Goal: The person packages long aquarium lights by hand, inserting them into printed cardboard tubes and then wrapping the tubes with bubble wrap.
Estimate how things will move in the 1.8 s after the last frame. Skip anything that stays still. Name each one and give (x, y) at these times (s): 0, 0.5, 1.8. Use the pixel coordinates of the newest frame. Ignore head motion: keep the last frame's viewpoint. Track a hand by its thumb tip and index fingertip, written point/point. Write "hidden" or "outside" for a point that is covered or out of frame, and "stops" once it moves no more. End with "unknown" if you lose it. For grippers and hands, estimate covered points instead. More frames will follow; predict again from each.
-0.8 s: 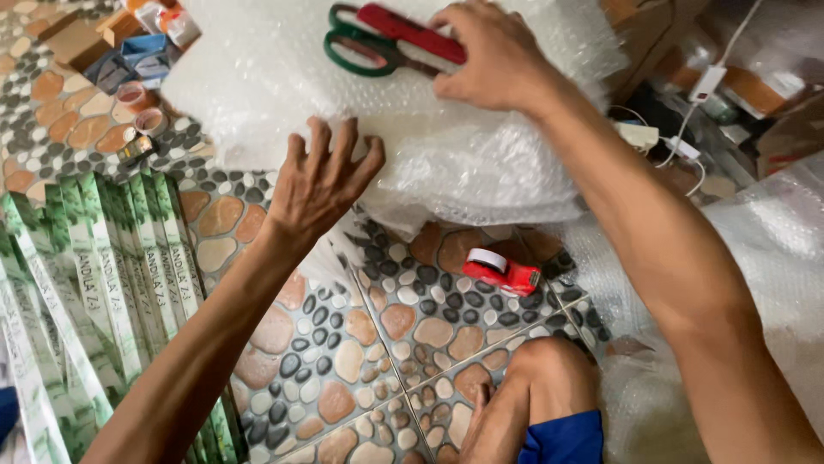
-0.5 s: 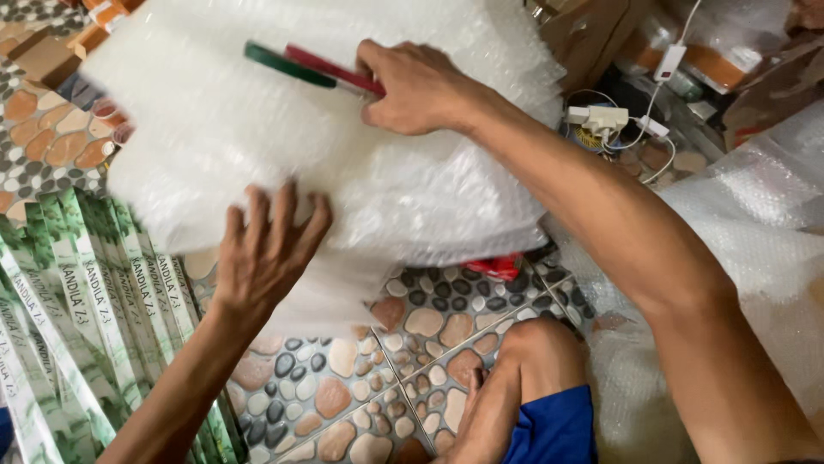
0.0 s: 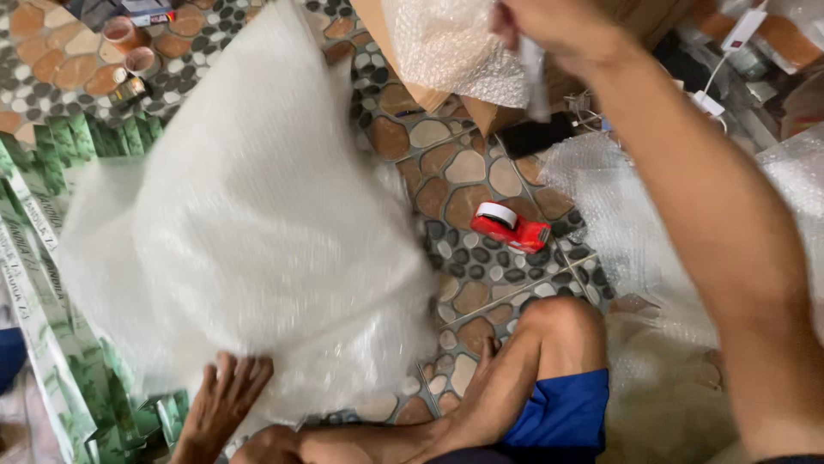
stack of bubble wrap sheets: (257, 238) (246, 221) (276, 151)
green-handled scissors and red cutter: (515, 45) (605, 163) (502, 185)
left hand: (239, 378)/(260, 357) (283, 335)/(299, 312) (286, 204)/(288, 191)
right hand: outside/(494, 20) (606, 180)/(634, 175) (344, 134)/(326, 104)

